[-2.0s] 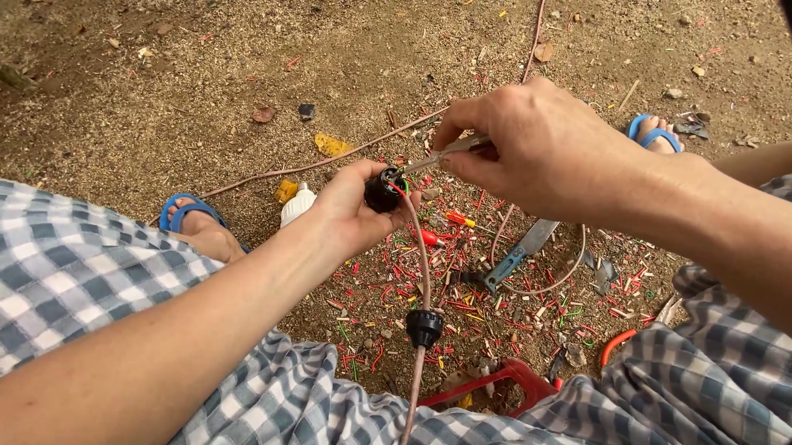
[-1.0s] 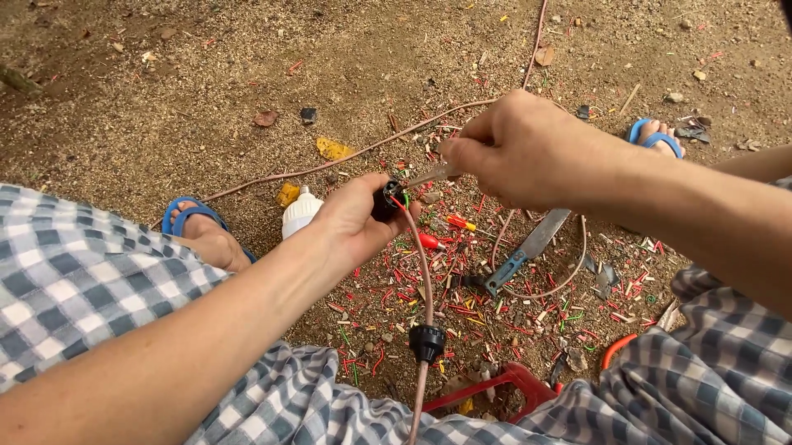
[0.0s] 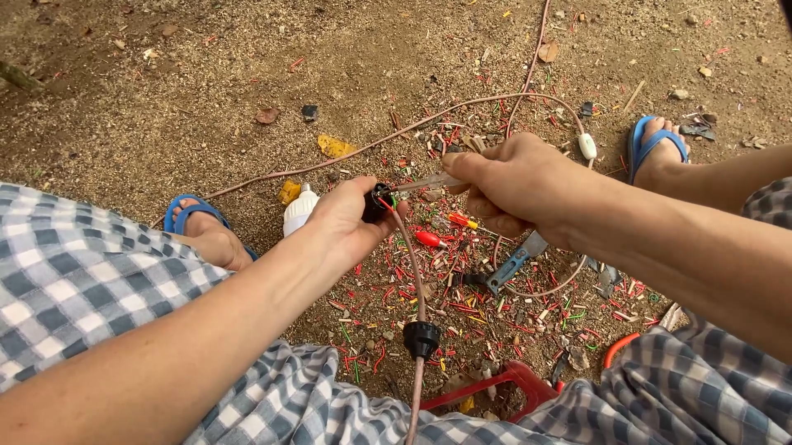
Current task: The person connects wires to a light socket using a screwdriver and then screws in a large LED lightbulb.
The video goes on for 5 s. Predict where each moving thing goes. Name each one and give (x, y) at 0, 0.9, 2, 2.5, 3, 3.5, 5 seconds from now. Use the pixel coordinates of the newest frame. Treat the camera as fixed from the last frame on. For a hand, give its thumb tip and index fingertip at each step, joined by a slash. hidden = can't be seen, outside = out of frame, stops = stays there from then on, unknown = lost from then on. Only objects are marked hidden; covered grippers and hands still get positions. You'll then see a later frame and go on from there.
clear-handled screwdriver: (443, 180) (437, 189) (435, 199) (434, 190) (447, 193) (439, 197) (445, 188)
right hand: (450, 165)/(455, 201) (456, 185)/(464, 193) (447, 185)/(454, 201) (445, 189)/(458, 187) (469, 176)/(464, 203) (447, 209)/(448, 206) (451, 189)/(454, 185)

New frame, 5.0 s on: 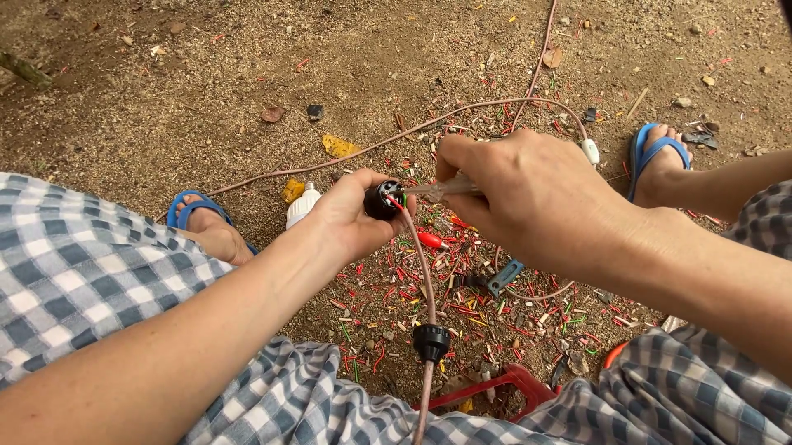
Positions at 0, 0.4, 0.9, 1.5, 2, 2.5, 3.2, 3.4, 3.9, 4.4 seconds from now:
black light socket body: (384, 199) (386, 201) (389, 208) (385, 198) (395, 188) (399, 192) (393, 188) (401, 175) (430, 184) (375, 158)
black socket cap: (431, 342) (432, 343) (433, 351) (427, 339) (419, 339) (452, 322) (430, 331) (434, 339) (447, 359) (414, 362)
clear-handled screwdriver: (452, 188) (453, 185) (451, 186) (452, 194) (464, 292) (463, 262) (467, 256) (508, 233) (513, 254) (521, 289)
pinkish electrical cable with inline switch: (427, 272) (428, 274) (426, 281) (420, 270) (427, 260) (447, 255) (421, 266) (428, 270) (448, 286) (404, 270)
left hand: (383, 182)/(383, 187) (385, 182)/(389, 188) (390, 188)/(390, 196) (380, 170)/(377, 182) (400, 159)/(401, 164) (406, 169)/(401, 174) (400, 182)/(388, 176) (419, 194)/(400, 166) (447, 199)/(431, 191) (393, 174)/(390, 168)
right hand: (458, 189)/(462, 185) (460, 184)/(460, 184) (457, 196)/(455, 192) (469, 187)/(469, 202) (451, 263)/(435, 269) (460, 249)/(448, 257) (464, 255)/(461, 264) (506, 241)/(507, 245) (508, 217)/(495, 239) (403, 366)/(388, 363)

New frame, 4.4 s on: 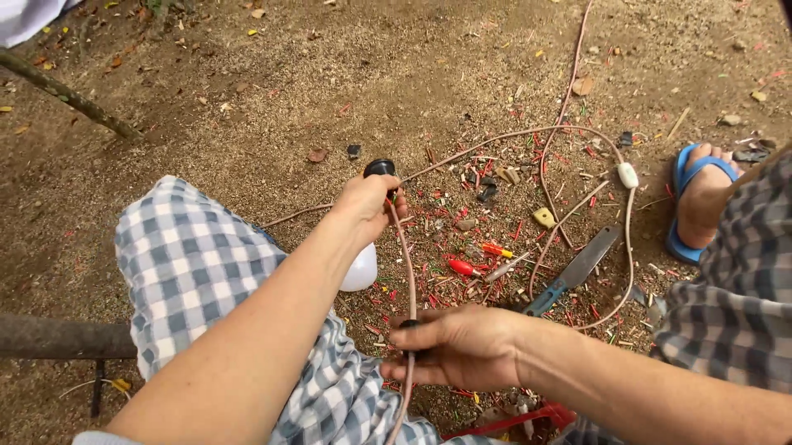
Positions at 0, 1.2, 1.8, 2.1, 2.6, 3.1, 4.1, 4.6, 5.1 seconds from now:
black light socket body: (381, 172) (435, 212) (437, 204) (437, 207) (435, 218) (441, 220) (441, 222) (435, 224) (442, 222)
black socket cap: (413, 336) (448, 238) (452, 226) (451, 231) (446, 242) (454, 244) stops
pinkish electrical cable with inline switch: (411, 269) (469, 326) (474, 315) (474, 320) (472, 329) (476, 331) stops
left hand: (396, 183)/(396, 180) (463, 217)/(443, 218) (456, 205)/(443, 205) (458, 208)/(444, 208) (456, 219)/(443, 222) (465, 219)/(452, 221) (462, 222)/(449, 226) (453, 221)/(439, 227) (465, 222)/(451, 229)
right hand: (402, 337)/(391, 340) (452, 244)/(461, 242) (464, 222)/(461, 236) (469, 211)/(456, 240) (457, 234)/(450, 255) (472, 232)/(450, 256) (470, 238)/(451, 259) (467, 228)/(452, 253) (472, 236)/(453, 259)

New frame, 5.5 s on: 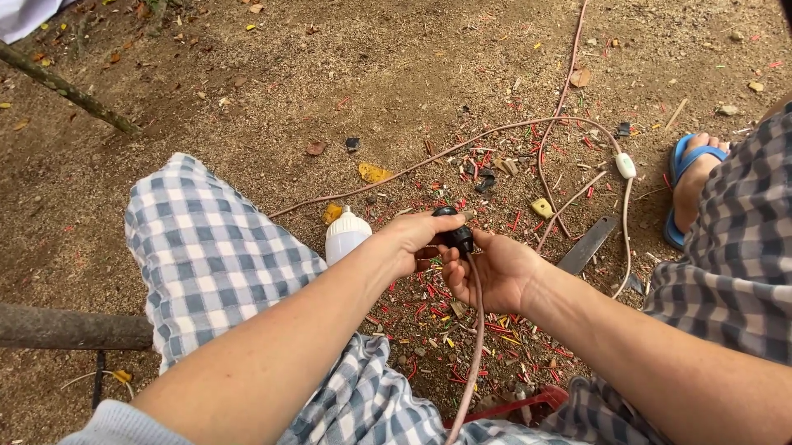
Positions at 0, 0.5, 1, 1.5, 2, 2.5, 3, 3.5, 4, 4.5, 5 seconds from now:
left hand: (471, 212)/(459, 218) (457, 219)/(442, 229) (466, 218)/(450, 226) (463, 219)/(450, 226) (461, 217)/(449, 225) (463, 216)/(452, 223) (462, 218)/(451, 225) (466, 215)/(453, 222) (458, 221)/(447, 228) (461, 218)/(449, 225) (466, 217)/(454, 223)

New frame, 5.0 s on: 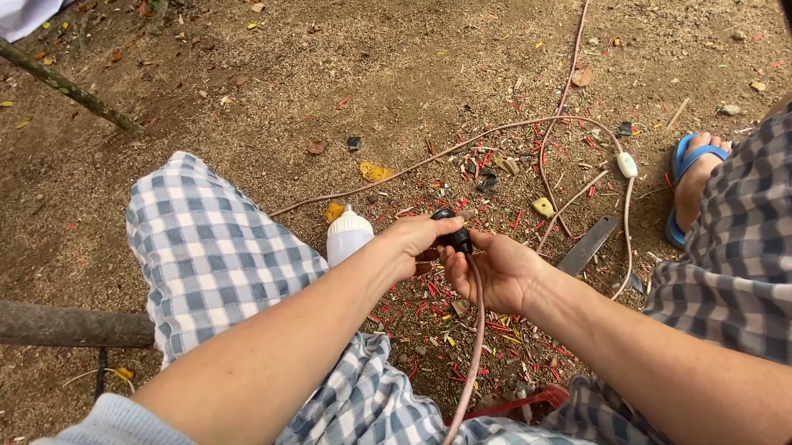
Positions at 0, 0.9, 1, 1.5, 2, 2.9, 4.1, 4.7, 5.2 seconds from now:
black light socket body: (444, 216) (445, 215) (443, 216) (443, 217) (446, 216) (448, 214) (450, 200) (444, 197) (439, 202)
black socket cap: (458, 240) (460, 238) (458, 239) (458, 240) (461, 239) (462, 236) (464, 222) (455, 215) (452, 219)
pinkish electrical cable with inline switch: (480, 328) (480, 325) (480, 326) (480, 327) (481, 326) (480, 324) (490, 311) (483, 305) (480, 306)
left hand: (467, 215)/(455, 221) (468, 214)/(458, 221) (463, 217)/(453, 223) (465, 217)/(455, 224) (470, 216)/(458, 222) (471, 211)/(460, 217) (465, 195)/(457, 189) (456, 185)/(449, 182) (450, 188)/(439, 187)
right hand: (476, 230)/(455, 253) (479, 232)/(458, 249) (477, 223)/(459, 248) (472, 228)/(457, 250) (479, 234)/(460, 254) (479, 231)/(457, 249) (485, 204)/(456, 234) (471, 200)/(459, 227) (457, 219)/(455, 228)

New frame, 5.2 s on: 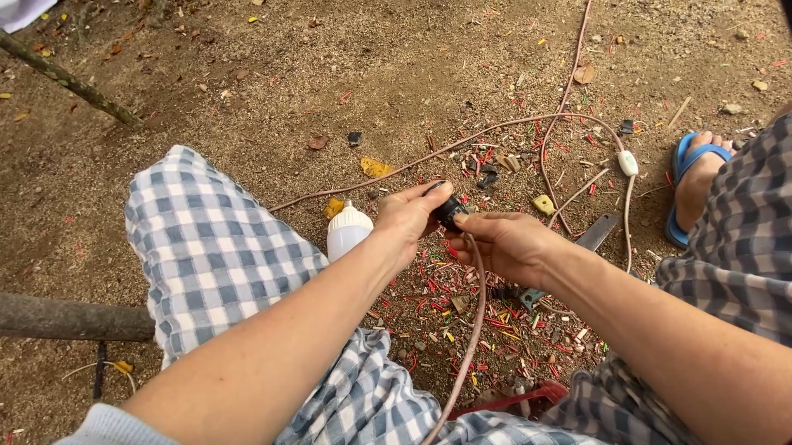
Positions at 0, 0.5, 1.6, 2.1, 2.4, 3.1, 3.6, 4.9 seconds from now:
left hand: (452, 185)/(441, 183) (447, 182)/(438, 185) (444, 173)/(435, 172) (443, 174)/(433, 173) (438, 181)/(430, 181) (442, 181)/(432, 184) (447, 189)/(436, 188) (446, 198)/(440, 205)
right hand: (459, 216)/(457, 224) (461, 210)/(454, 226) (479, 200)/(456, 226) (472, 198)/(459, 219) (459, 213)/(455, 223) (461, 207)/(455, 226) (465, 201)/(449, 235) (481, 206)/(447, 242)

